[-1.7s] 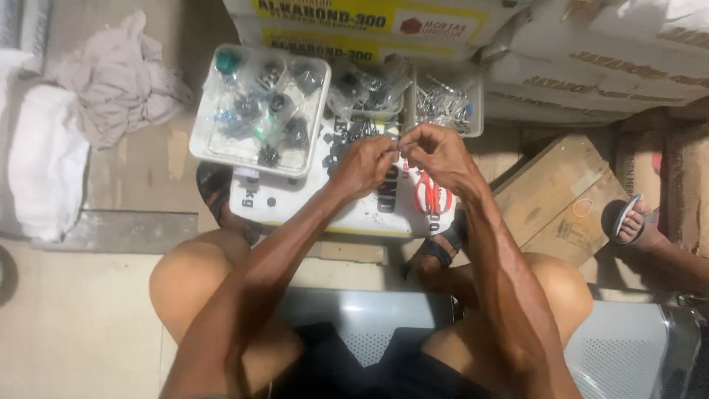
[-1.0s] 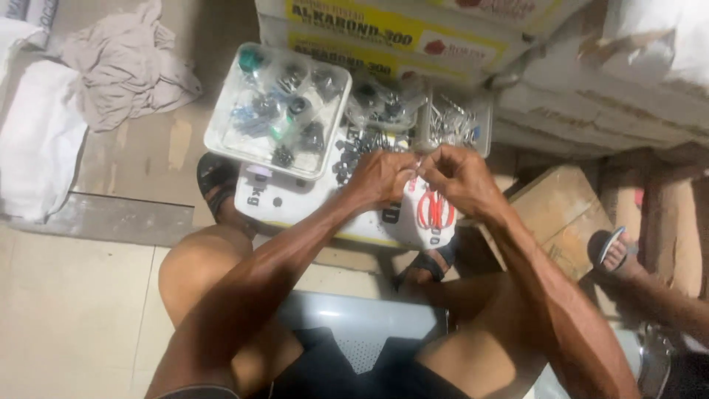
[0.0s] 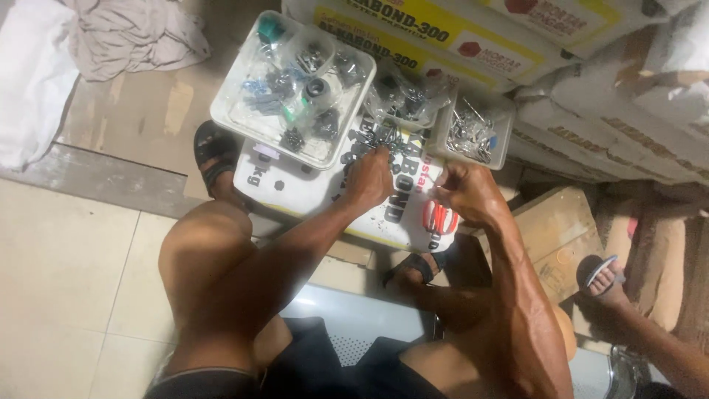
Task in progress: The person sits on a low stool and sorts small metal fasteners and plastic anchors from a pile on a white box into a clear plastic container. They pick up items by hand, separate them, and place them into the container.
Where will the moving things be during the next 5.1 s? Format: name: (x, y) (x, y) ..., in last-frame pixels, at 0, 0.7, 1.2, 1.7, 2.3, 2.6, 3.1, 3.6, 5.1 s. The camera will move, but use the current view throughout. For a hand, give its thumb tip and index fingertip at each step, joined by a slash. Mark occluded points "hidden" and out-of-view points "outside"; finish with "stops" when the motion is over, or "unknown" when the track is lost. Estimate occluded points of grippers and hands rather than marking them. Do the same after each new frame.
small metal screw: hidden hidden (404, 153) (419, 147) (415, 161) (419, 145) (414, 176) hidden hidden
left hand: (386, 169)/(384, 164) (374, 172)/(373, 172) (399, 164)/(398, 166) (416, 146)/(414, 147) (413, 158)/(410, 162) (419, 149)/(409, 139) (403, 167)/(401, 172) (387, 163)/(381, 166) (407, 161)/(411, 167)
right hand: (429, 196)/(436, 190) (393, 152)/(403, 141) (405, 155)/(406, 157) (425, 154)/(429, 144) (419, 165)/(419, 157) (427, 153)/(427, 147) (423, 187)/(426, 179) (443, 174)/(438, 186) (422, 158)/(421, 153)

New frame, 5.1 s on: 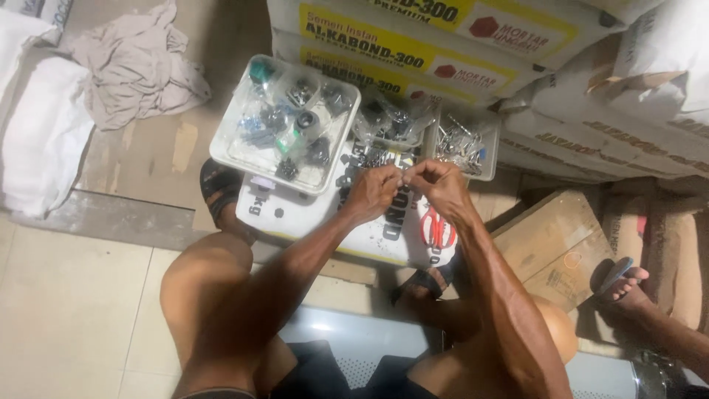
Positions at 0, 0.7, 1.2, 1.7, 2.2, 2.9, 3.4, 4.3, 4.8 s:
left hand: (396, 182)/(400, 187) (390, 173)/(390, 181) (379, 182)/(377, 180) (374, 183)/(373, 180) (375, 186)/(373, 187) (391, 182)/(399, 176) (396, 180)/(396, 183) (371, 182)/(370, 185) (371, 183)/(369, 186)
right hand: (407, 178)/(405, 174) (402, 187)/(404, 179) (437, 199)/(438, 207) (443, 196)/(442, 202) (399, 177)/(391, 170) (408, 179)/(408, 169) (415, 178)/(412, 170) (417, 202)/(420, 194) (407, 194)/(403, 178)

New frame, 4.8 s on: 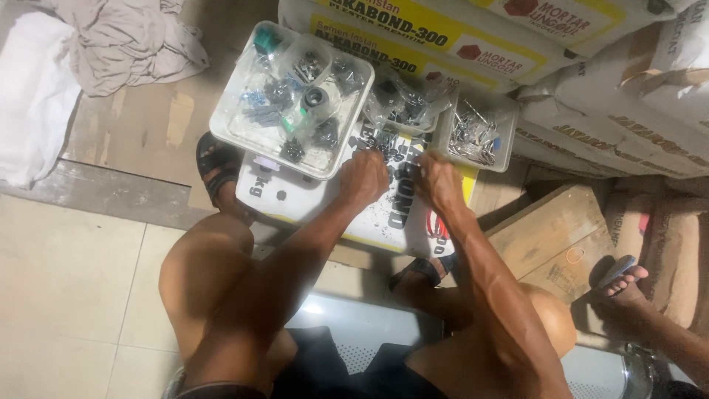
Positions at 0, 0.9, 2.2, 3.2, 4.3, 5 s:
small metal screw: hidden hidden hidden hidden (415, 160) (413, 184)
left hand: (380, 169)/(377, 172) (398, 181)/(400, 188) (374, 171)/(373, 175) (380, 173)/(383, 167) (409, 166)/(406, 160) (403, 179)/(400, 177)
right hand: (415, 182)/(412, 165) (431, 173)/(427, 164) (437, 200)/(439, 198) (405, 173)/(409, 165) (422, 170)/(422, 160) (418, 194)/(418, 183)

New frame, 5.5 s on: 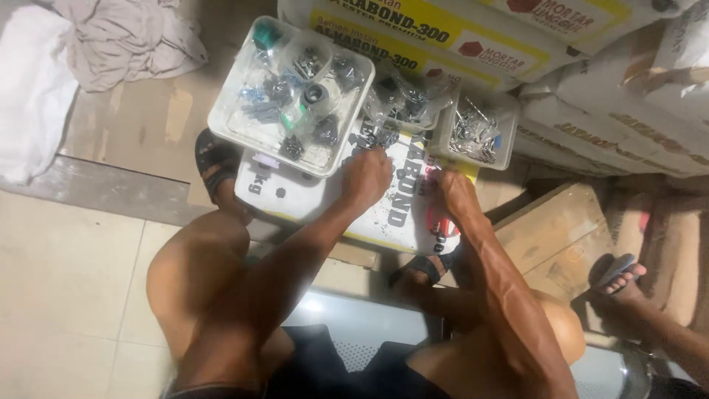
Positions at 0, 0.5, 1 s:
left hand: (390, 163)/(381, 164) (395, 136)/(398, 139) (433, 151)/(436, 139)
right hand: (439, 193)/(435, 192) (401, 157)/(404, 152) (433, 162)/(429, 162)

